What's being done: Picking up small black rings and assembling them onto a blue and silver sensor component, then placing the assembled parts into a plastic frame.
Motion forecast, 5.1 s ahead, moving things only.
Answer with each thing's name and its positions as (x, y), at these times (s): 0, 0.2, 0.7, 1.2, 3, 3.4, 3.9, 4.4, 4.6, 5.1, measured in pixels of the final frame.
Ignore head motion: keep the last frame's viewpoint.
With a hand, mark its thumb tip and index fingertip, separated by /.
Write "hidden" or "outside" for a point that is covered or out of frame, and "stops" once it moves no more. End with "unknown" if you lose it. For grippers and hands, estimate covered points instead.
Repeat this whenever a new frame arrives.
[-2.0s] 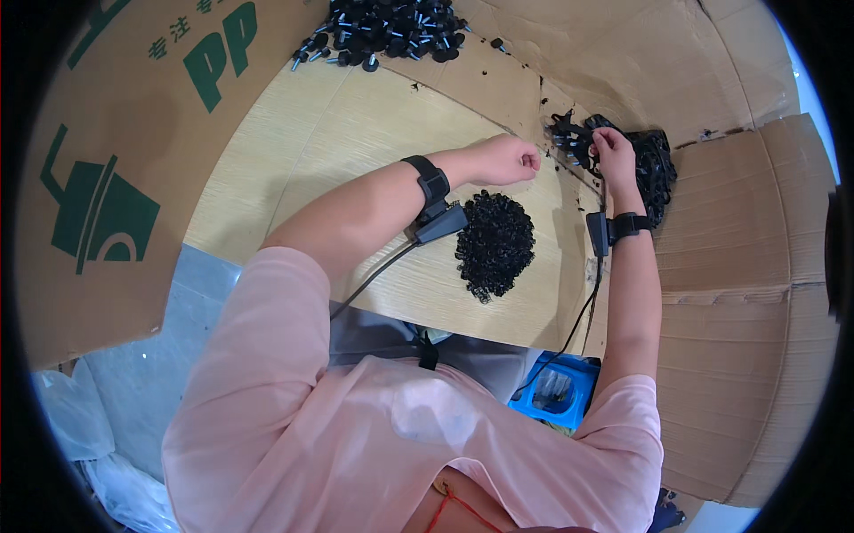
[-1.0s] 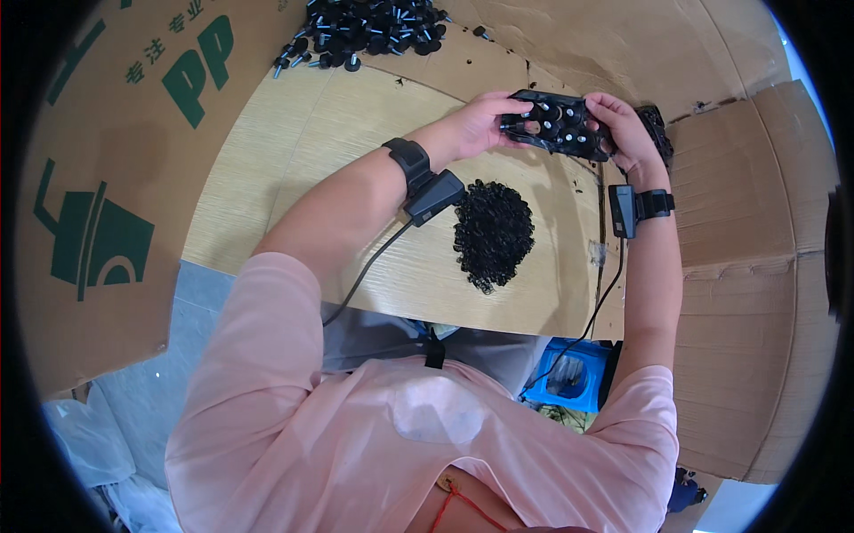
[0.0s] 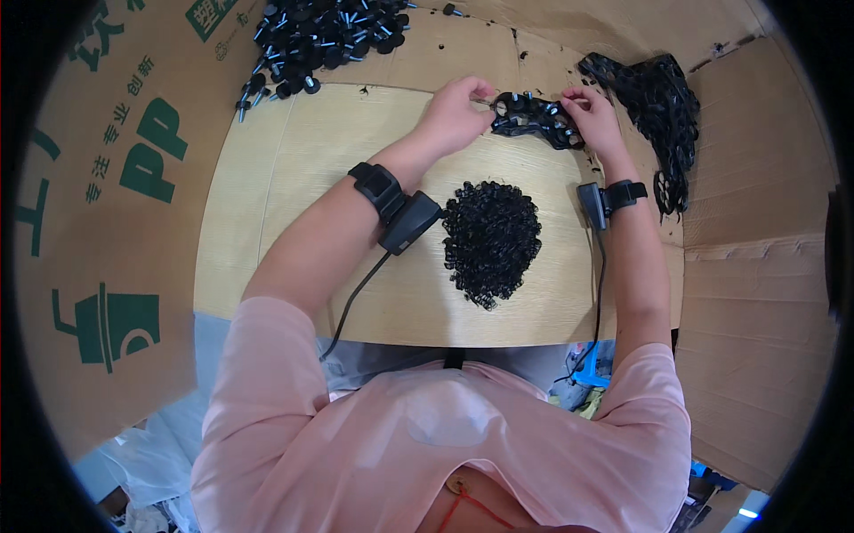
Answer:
black perforated rubber sheet with studs: (536, 119) (534, 119) (541, 113) (541, 109) (540, 101) (532, 102) (532, 103) (542, 106) stops
black rubber foot with metal screw: hidden hidden (532, 125) (533, 121) (533, 113) (534, 127) (540, 130) (548, 148) (561, 147) (529, 126)
left hand: (490, 115)/(490, 94) (499, 127)/(502, 108) (509, 149)/(518, 141) (503, 146)/(518, 111) (506, 145)/(513, 94) (502, 148)/(504, 101) (503, 149)/(506, 101) (502, 152)/(505, 101) (500, 144)/(504, 101) (522, 141)/(525, 112)
right hand: (567, 99)/(566, 97) (571, 114)/(573, 110) (544, 140)/(545, 131) (541, 136)/(543, 117) (545, 125)/(541, 105) (543, 136)/(536, 118) (541, 141)/(542, 125) (541, 151)/(544, 142) (550, 154)/(551, 142) (526, 135)/(535, 115)

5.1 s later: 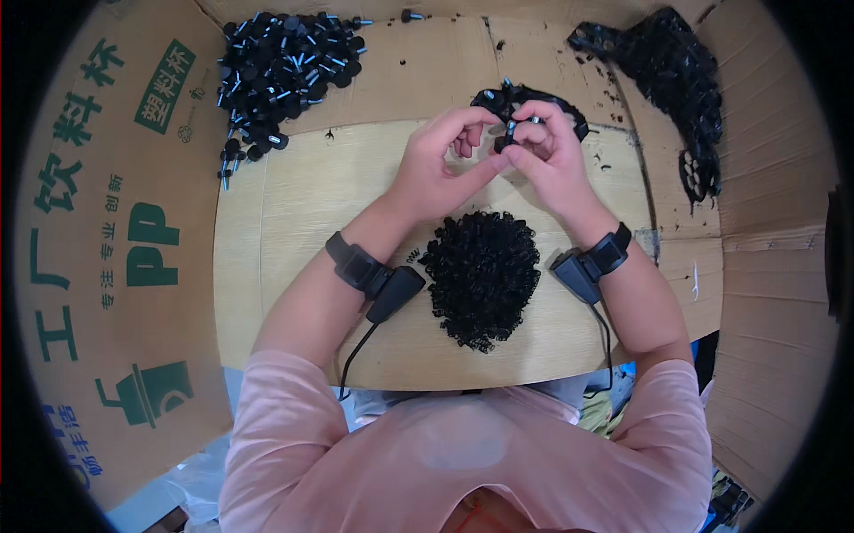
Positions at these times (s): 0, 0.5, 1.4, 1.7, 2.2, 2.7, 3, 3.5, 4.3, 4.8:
left hand: (501, 158)/(498, 123) (492, 149)/(499, 130) (489, 145)/(494, 126) (489, 145)/(495, 131) (480, 140)/(491, 132) (483, 144)/(491, 140) (486, 146)/(493, 142) (483, 144)/(492, 142) (489, 143)/(493, 133) (490, 148)/(494, 140)
right hand: (507, 148)/(515, 120) (500, 161)/(505, 137) stops

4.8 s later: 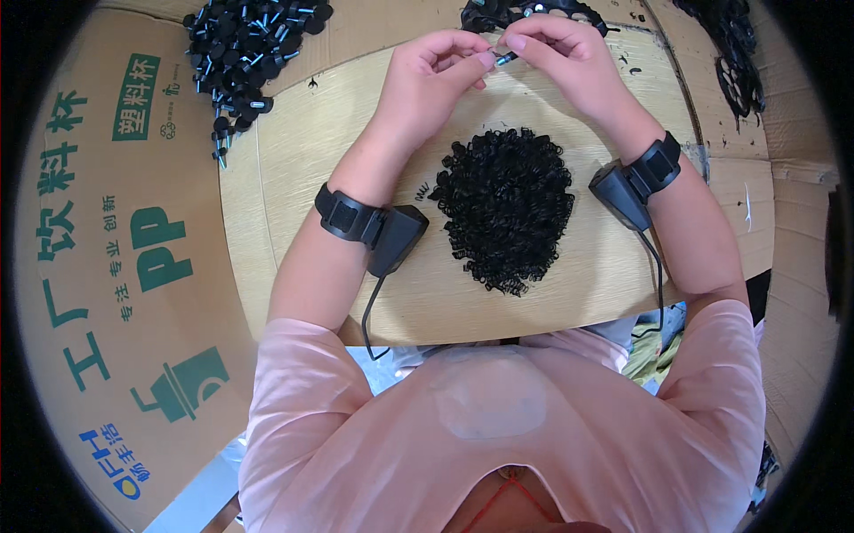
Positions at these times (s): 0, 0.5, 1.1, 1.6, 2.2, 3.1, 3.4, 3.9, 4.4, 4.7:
black rubber foot with metal screw: (510, 56) (515, 54) (513, 44) (510, 37) (499, 42) (498, 49) (498, 54) (503, 49) (507, 42) (499, 45)
left hand: (490, 60)/(494, 51) (488, 59)/(494, 55) (486, 97)/(493, 123) (478, 50)/(479, 31) (477, 48)/(481, 32) (468, 48)/(481, 38) (475, 55)/(480, 44) (484, 60)/(486, 43) (459, 53)/(477, 58) (462, 41)/(475, 37)
right hand: (512, 46)/(501, 43) (520, 44)/(506, 41) (514, 37)/(508, 34) (513, 54)/(505, 21) (507, 58)/(493, 23) (506, 63)/(491, 33) (509, 68)/(493, 37) (507, 56)/(494, 37) (511, 54)/(497, 34) (509, 65)/(498, 29)

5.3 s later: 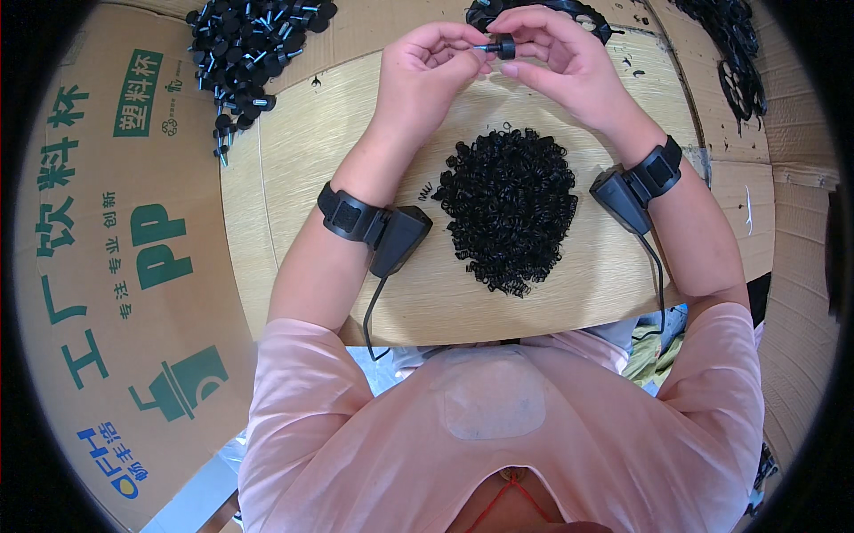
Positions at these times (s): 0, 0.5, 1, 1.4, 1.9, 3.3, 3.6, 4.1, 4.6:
black rubber foot with metal screw: (502, 47) (505, 51) (502, 54) (501, 55) (500, 47) (508, 50) (517, 25) (577, 60) (732, 204)
thin black rubber strand: hidden hidden hidden hidden hidden (496, 45) (493, 37) (485, 26) (577, 75)
left hand: (478, 53)/(485, 39) (474, 48)/(486, 37) (477, 52)/(487, 40) (480, 57)/(488, 45) (481, 53)/(488, 39) (488, 54)/(491, 42) (484, 51)/(481, 42) (433, 24)/(432, 22) (396, 17)/(396, 14)
right hand: (508, 69)/(499, 31) (511, 65)/(499, 37) (508, 71)/(496, 47) (510, 73)/(494, 42) (509, 67)/(495, 35) (518, 50)/(503, 34) (520, 39)/(509, 21) (582, 75)/(572, 45) (725, 219)/(734, 190)

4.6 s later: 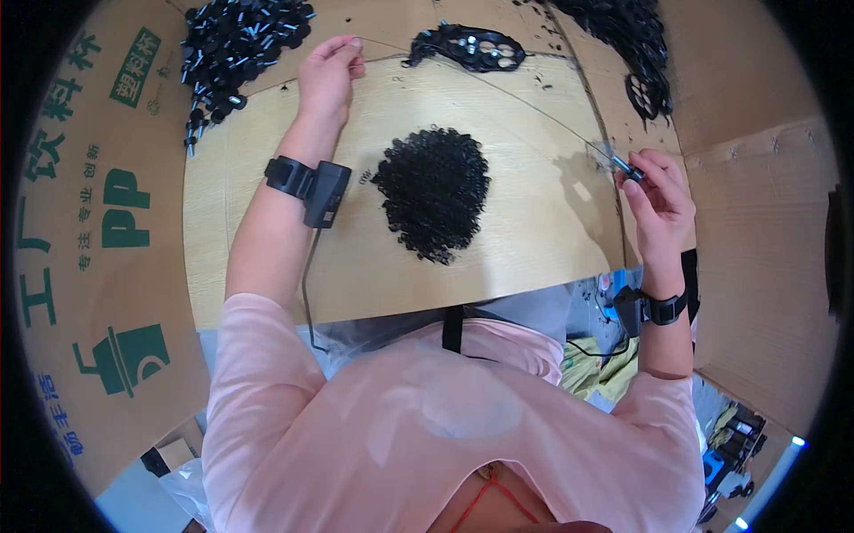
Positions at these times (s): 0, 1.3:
black rubber foot with metal screw: (628, 169) (441, 118)
left hand: (357, 43)/(357, 40) (436, 120)/(438, 116)
right hand: (625, 184)/(629, 157) (447, 135)/(450, 103)

